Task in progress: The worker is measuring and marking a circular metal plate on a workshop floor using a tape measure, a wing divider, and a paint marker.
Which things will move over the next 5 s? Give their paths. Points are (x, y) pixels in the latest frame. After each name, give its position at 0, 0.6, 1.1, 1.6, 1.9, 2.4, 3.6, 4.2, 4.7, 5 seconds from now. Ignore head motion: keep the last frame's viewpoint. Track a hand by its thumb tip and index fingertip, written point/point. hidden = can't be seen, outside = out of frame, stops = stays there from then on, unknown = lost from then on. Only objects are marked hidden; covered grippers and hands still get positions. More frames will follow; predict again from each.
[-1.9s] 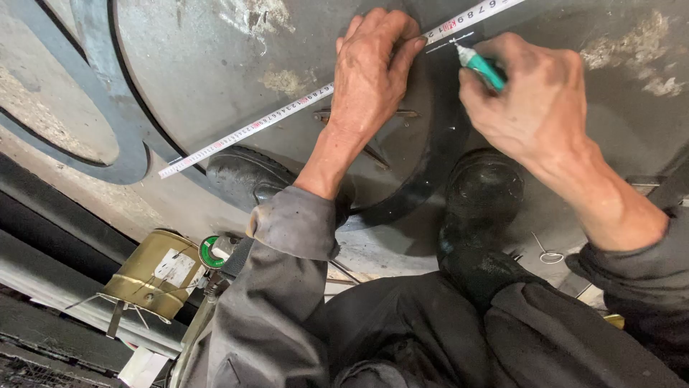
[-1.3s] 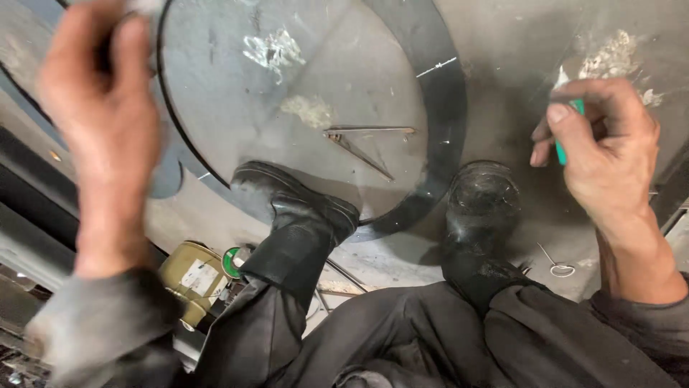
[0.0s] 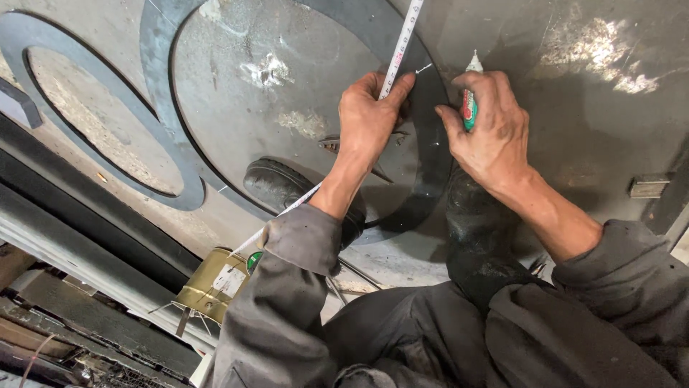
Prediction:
white measuring tape strip: (391, 78) (397, 83) (393, 79) (390, 81) (282, 44) (119, 156) (136, 5) stops
green paint marker: (470, 101) (471, 107) (470, 106) (469, 102) (525, 141) (538, 240) (530, 122) stops
metal wing divider: (375, 156) (375, 156) (375, 156) (375, 156) (375, 156) (375, 156) (344, 132) (336, 128) (334, 125) (330, 124)
left hand: (411, 76)/(400, 97) (412, 79)/(397, 96) (411, 77)/(405, 95) (408, 79)/(397, 94) (285, 73)/(287, 82) (118, 204)/(121, 195) (307, 177)/(305, 156) (307, 108)/(313, 104) (310, 77)/(320, 57) (311, 77)/(320, 60)
right hand: (441, 110)/(463, 78) (440, 112)/(462, 85) (441, 110)/(465, 80) (439, 109)/(463, 84) (509, 144)/(515, 131) (529, 251)/(534, 239) (483, 272)/(495, 246) (366, 134)/(356, 133) (371, 123)/(356, 124) (372, 124)/(354, 126)

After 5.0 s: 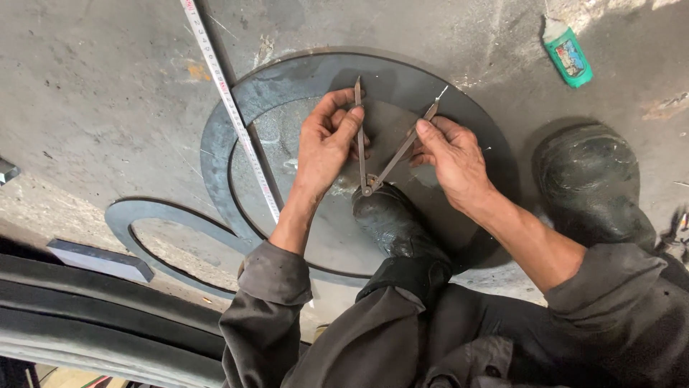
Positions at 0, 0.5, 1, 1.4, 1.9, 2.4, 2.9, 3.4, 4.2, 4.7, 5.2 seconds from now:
metal wing divider: (383, 153) (383, 153) (384, 153) (384, 154) (381, 154) (390, 153) (393, 152) (394, 151) (398, 157) (331, 141) (329, 142)
left hand: (360, 109)/(360, 96) (360, 108)/(361, 94) (359, 110)/(362, 99) (360, 110)/(362, 99) (359, 107)/(361, 98) (367, 103)/(369, 96) (365, 100)/(367, 91) (368, 100)/(371, 89) (364, 114)/(366, 102) (287, 110)/(289, 96) (286, 108)/(289, 95)
right hand: (422, 122)/(408, 133) (424, 120)/(411, 134) (422, 123)/(410, 129) (423, 123)/(410, 133) (422, 121)/(407, 127) (432, 120)/(418, 129) (434, 113)/(420, 125) (434, 114)/(418, 123) (434, 117)/(422, 127) (347, 104)/(343, 112) (345, 100)/(343, 106)

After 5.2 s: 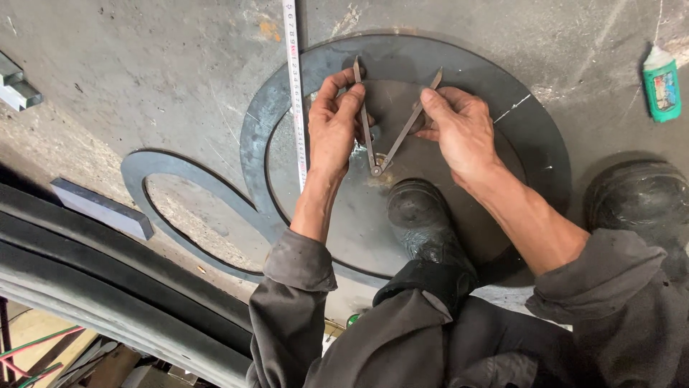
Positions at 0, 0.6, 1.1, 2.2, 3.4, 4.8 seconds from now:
metal wing divider: (388, 131) (387, 131) (390, 134) (393, 133) (334, 131) (334, 130)
left hand: (359, 87)/(362, 73) (357, 87)/(360, 73) (360, 89)/(363, 78) (361, 87)/(367, 80) (297, 99)/(291, 87) (296, 98)/(292, 86)
right hand: (426, 92)/(417, 97) (427, 92)/(424, 92) (429, 94)/(421, 101) (435, 87)/(422, 95) (356, 84)/(355, 97) (356, 82)/(356, 97)

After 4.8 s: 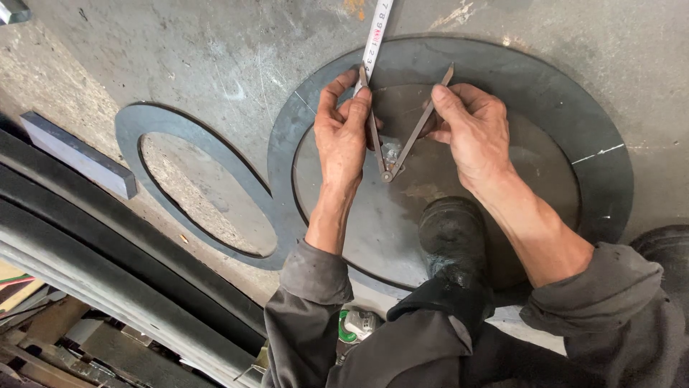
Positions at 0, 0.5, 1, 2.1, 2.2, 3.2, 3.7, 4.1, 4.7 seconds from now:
white measuring tape strip: (372, 48) (372, 48) (340, 83) (274, 166) stops
metal wing divider: (396, 135) (396, 135) (399, 138) (403, 142) (403, 142) (392, 154) (347, 150) stops
left hand: (364, 92)/(356, 76) (363, 92)/(356, 76) (333, 101)/(324, 102) (363, 95)/(377, 96) (363, 95)/(377, 95) (349, 118)/(357, 108) (309, 132)/(320, 127) stops
right hand: (439, 89)/(429, 103) (438, 88)/(428, 100) (442, 90)/(431, 99) (441, 89)/(435, 103) (442, 89)/(434, 101) (419, 105)/(413, 112) (357, 104)/(360, 114) stops

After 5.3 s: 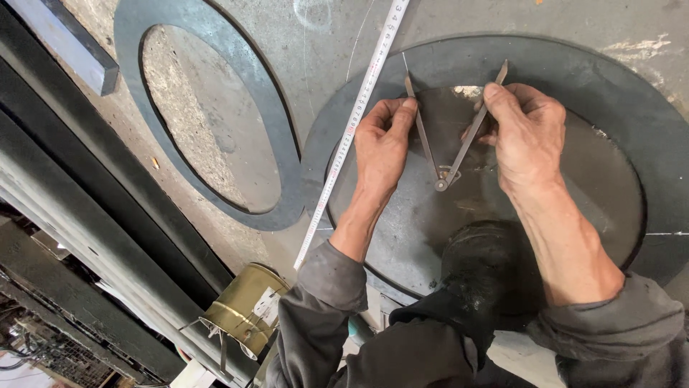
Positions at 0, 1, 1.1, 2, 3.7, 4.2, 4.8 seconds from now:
white measuring tape strip: (349, 129) (349, 129) (349, 129) (349, 129) (349, 129) (314, 166) (345, 70)
metal wing divider: (448, 138) (452, 143) (452, 144) (445, 143) (380, 173) stops
left hand: (411, 102)/(418, 107) (409, 106)/(416, 114) (408, 105)/(415, 113) (406, 103)/(413, 116) (366, 173)/(360, 167) (350, 138)/(334, 126) (337, 103)/(331, 103)
right hand: (490, 85)/(480, 102) (490, 92)/(479, 109) (490, 91)/(479, 110) (487, 89)/(475, 103) (681, 243)/outside outside outside

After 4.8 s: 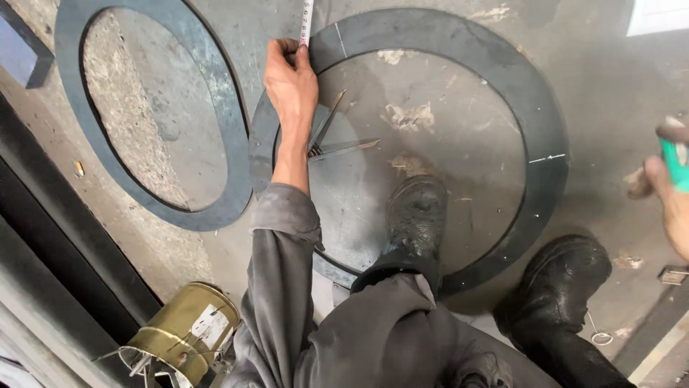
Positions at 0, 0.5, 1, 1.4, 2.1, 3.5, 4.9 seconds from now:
white measuring tape strip: (305, 38) (312, 44) (318, 48) (319, 48) (317, 49) (316, 45) (401, 55)
green paint marker: (676, 160) (462, 4) (455, 12) (453, 14) (454, 8) (453, 8) (443, 7)
left hand: (301, 48)/(295, 50) (310, 44)/(305, 46) (317, 46)/(312, 48) (317, 46)/(315, 48) (315, 47)/(311, 49) (315, 44)/(313, 46) (395, 54)/(388, 58)
right hand: (653, 172)/(660, 156) (446, 23)/(454, 19) (446, 23)/(443, 23) (443, 24)/(442, 20) (440, 21)/(440, 24) (441, 20)/(441, 21) (427, 8)/outside

